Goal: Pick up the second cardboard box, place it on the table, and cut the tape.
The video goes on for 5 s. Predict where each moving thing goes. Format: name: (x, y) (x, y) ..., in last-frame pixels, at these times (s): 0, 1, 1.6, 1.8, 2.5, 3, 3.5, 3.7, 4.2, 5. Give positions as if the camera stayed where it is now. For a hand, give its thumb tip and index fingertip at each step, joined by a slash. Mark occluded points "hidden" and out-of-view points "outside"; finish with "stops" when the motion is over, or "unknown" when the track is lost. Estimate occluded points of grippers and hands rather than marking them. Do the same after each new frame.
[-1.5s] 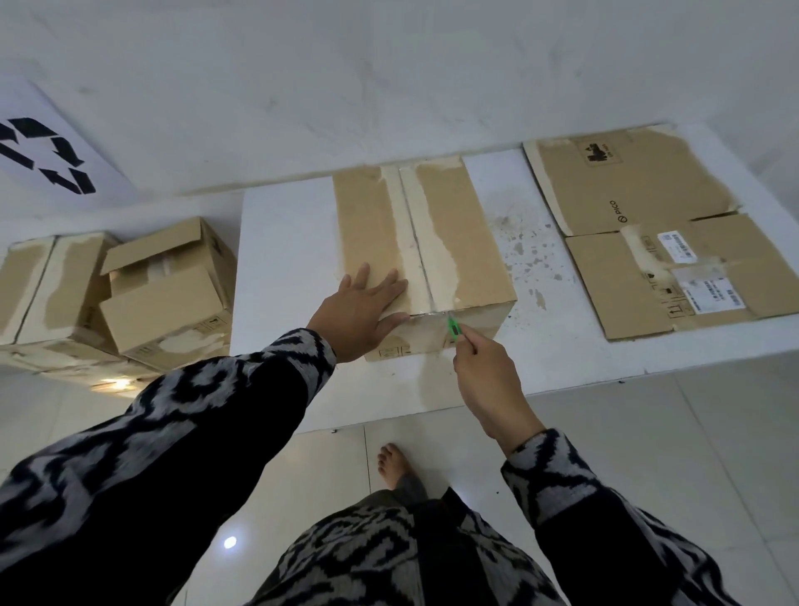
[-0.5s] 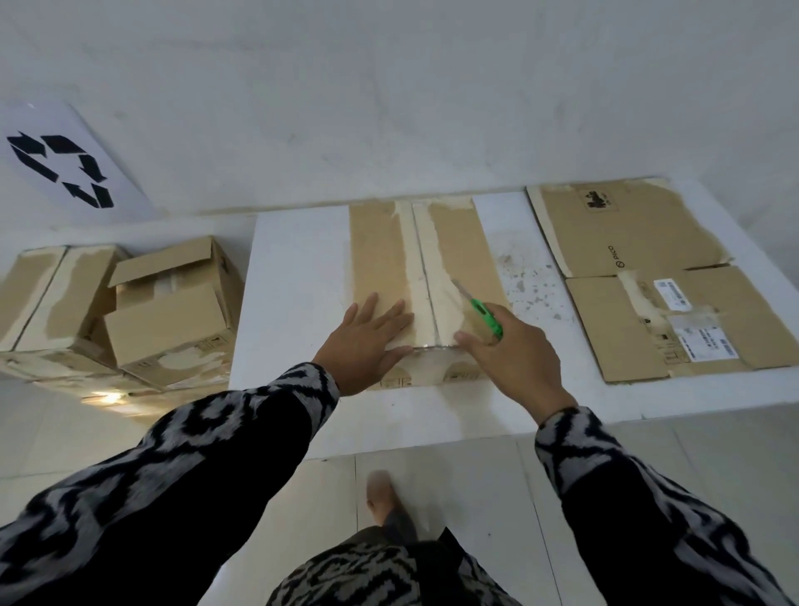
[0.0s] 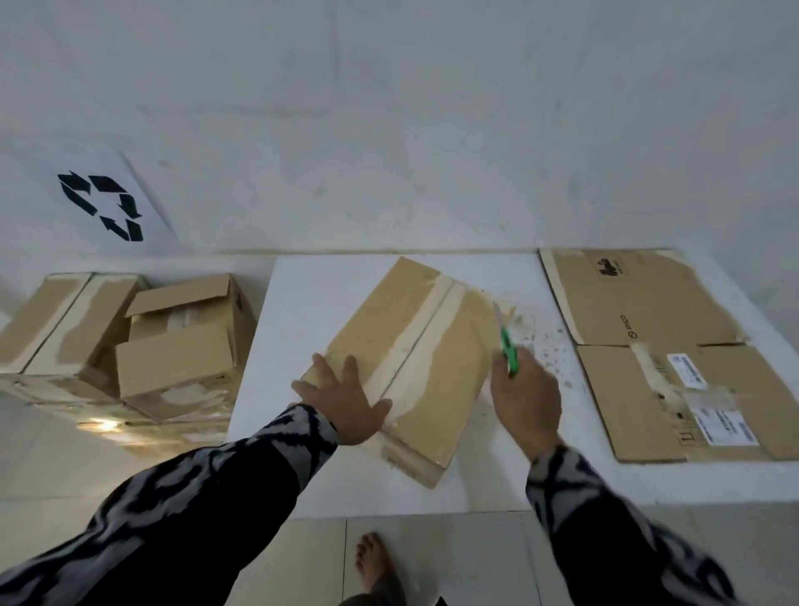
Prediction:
taped cardboard box with white label: (409, 362) (404, 328) (439, 329) stops
green-handled knife: (506, 340) (486, 334) (474, 412) (449, 423) (433, 416) (434, 413) (441, 411) (446, 405) (472, 437) (479, 425)
left hand: (386, 394)/(348, 352) (400, 346)/(377, 300) (396, 381)/(401, 354) (393, 374)/(390, 369) (394, 369)/(389, 368) (389, 370)/(387, 371) (391, 372)/(385, 373) (394, 374)/(390, 372) (409, 390)/(405, 363) (409, 386)/(400, 363)
right hand: (498, 350)/(501, 370) (479, 336)/(496, 319) (477, 420)/(463, 429) (462, 428)/(449, 414) (440, 419)/(437, 410) (439, 412)/(436, 417) (451, 412)/(451, 422) (456, 405)/(455, 419) (487, 436)/(460, 437) (490, 427)/(465, 429)

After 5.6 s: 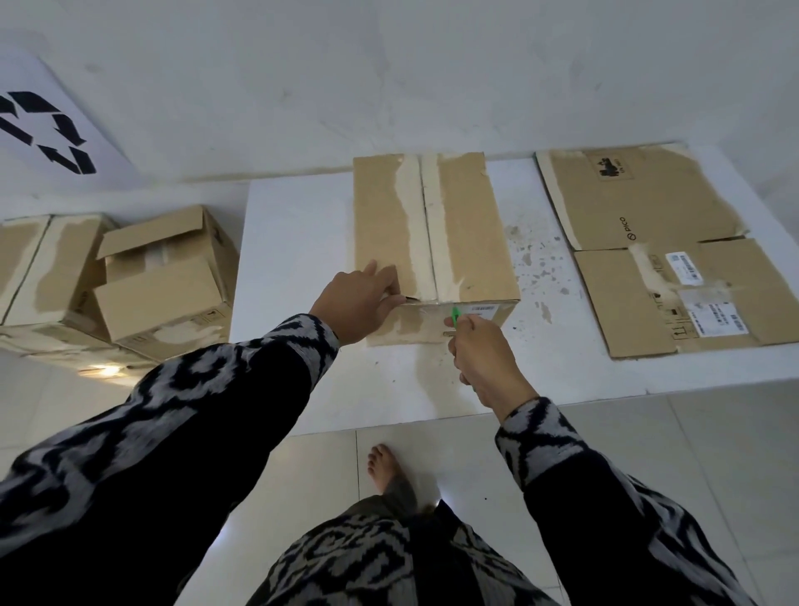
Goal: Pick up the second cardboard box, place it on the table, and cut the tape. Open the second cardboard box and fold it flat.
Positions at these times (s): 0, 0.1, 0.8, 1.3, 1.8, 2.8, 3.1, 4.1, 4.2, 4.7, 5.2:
taped cardboard box with white label: (432, 244) (431, 245) (432, 242) (428, 240) (433, 238) (395, 251) (393, 254) (412, 197) (406, 195) (426, 199) (423, 184)
green-handled knife: (454, 315) (452, 313) (452, 338) (482, 262) (541, 325) (543, 350) stops
left hand: (402, 290)/(392, 289) (402, 291)/(392, 289) (401, 290)/(390, 289) (391, 291)/(388, 269) (400, 285)/(378, 252) (389, 236)/(364, 235) (352, 248)/(308, 210) (457, 234)/(426, 190) (459, 212)/(420, 174) (341, 149)/(317, 178) (387, 188)/(382, 227)
right hand: (465, 317)/(443, 321) (462, 319)/(440, 325) (466, 346)/(441, 352) (465, 272)/(473, 248) (542, 341)/(545, 328) (454, 216)/(495, 191) (457, 248)/(492, 255) (473, 233)/(472, 224) (487, 241)/(503, 237) (521, 232)/(553, 229) (507, 222)/(495, 228)

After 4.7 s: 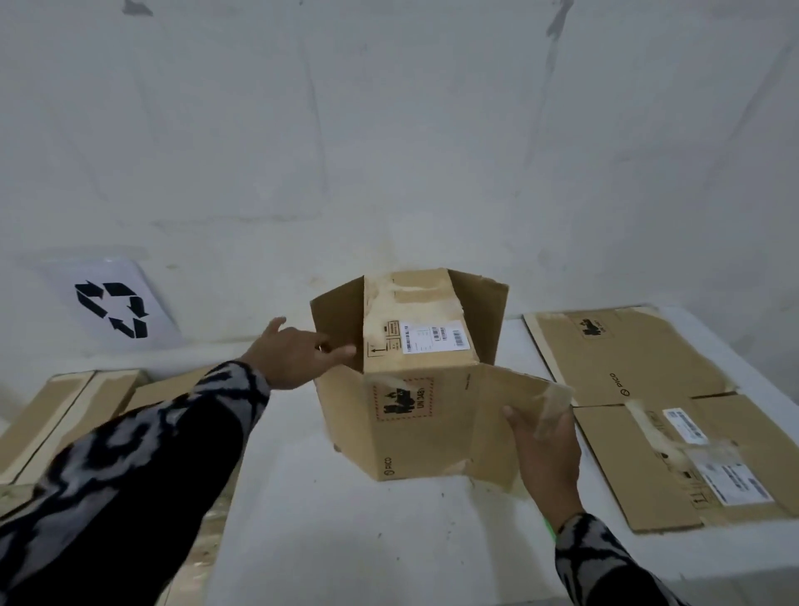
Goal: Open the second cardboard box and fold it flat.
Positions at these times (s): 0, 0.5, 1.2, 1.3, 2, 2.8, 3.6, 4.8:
taped cardboard box with white label: (422, 375) (416, 368) (408, 367) (412, 366) (409, 363) (396, 399) (389, 413) (401, 405)
left hand: (353, 340)/(332, 357) (387, 375)/(384, 403) (378, 362)/(406, 377) (380, 354)/(410, 373) (355, 351)/(356, 342) (361, 329)/(360, 277) (328, 474)/(303, 446) (330, 439)/(322, 454)
right hand: (507, 403)/(536, 398) (490, 399)/(482, 401) (478, 339)/(453, 357) (478, 338)/(448, 357) (480, 345)/(556, 302) (460, 341)/(449, 310) (479, 447)/(488, 421) (480, 436)/(481, 419)

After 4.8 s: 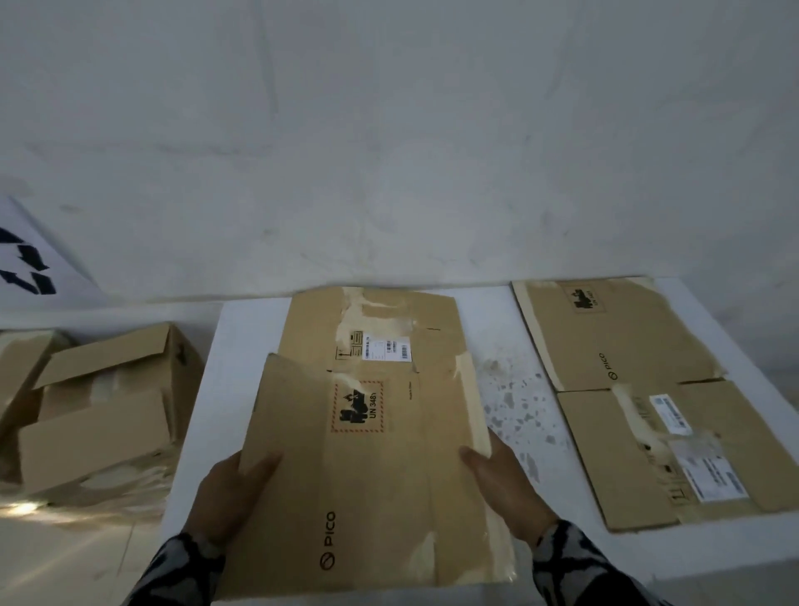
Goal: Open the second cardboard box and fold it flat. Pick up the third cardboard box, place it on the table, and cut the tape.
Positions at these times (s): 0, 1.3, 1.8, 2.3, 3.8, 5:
taped cardboard box with white label: (371, 431) (697, 400) (679, 395) (678, 394) (638, 392) (638, 392)
left hand: (283, 445)/(276, 456) (618, 449)/(600, 428) (608, 449)/(585, 433) (616, 448)/(579, 441) outside (27, 432)/(36, 423)
right hand: (463, 441)/(464, 418) (791, 406)/(776, 397) (771, 413)/(765, 405) (759, 416)/(758, 407) (360, 576)/(348, 576) (105, 404)/(150, 408)

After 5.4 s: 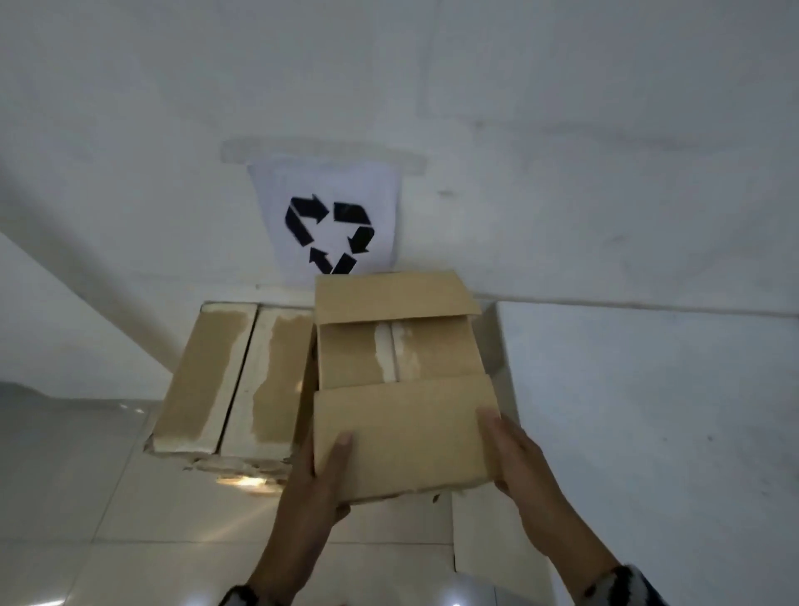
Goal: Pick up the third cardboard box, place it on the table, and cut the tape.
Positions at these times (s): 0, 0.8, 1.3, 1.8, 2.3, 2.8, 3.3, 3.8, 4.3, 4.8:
green-handled knife: outside outside outside outside outside outside outside (789, 373) stops
cardboard box with loose flaps: (402, 387) outside outside (772, 462) (758, 458) (773, 469) (745, 476) (744, 480) (744, 478) (740, 474)
left hand: (346, 427)/(330, 408) outside outside outside/(764, 454) outside/(771, 452) outside/(780, 404) (786, 375)/(753, 352) (766, 370)/(752, 352) stops
right hand: (488, 407)/(481, 403) outside outside outside outside outside outside outside outside outside

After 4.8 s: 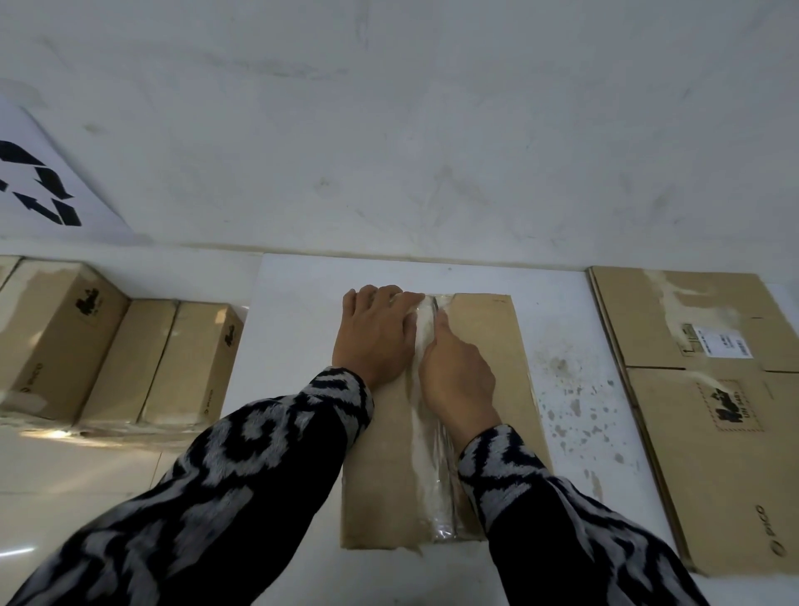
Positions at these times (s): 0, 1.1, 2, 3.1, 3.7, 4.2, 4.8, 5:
green-handled knife: (436, 312) (432, 337) (441, 403) (465, 502) (471, 589) outside outside outside
cardboard box with loose flaps: (437, 419) (435, 419) (438, 416) (444, 425) (444, 430) (445, 433) (445, 438) (449, 446)
left hand: (406, 313)/(412, 298) (406, 314)/(412, 298) (406, 314)/(414, 297) (419, 423)/(415, 376) (416, 424)/(413, 378) (418, 424)/(415, 379) (418, 427)/(414, 380) (430, 446)/(422, 397)
right hand: (439, 338)/(444, 293) (444, 350)/(433, 324) (461, 403)/(443, 380) (469, 474)/(447, 448) (483, 540)/(459, 506) (490, 597)/(466, 558) outside/(473, 593) outside/(476, 591)

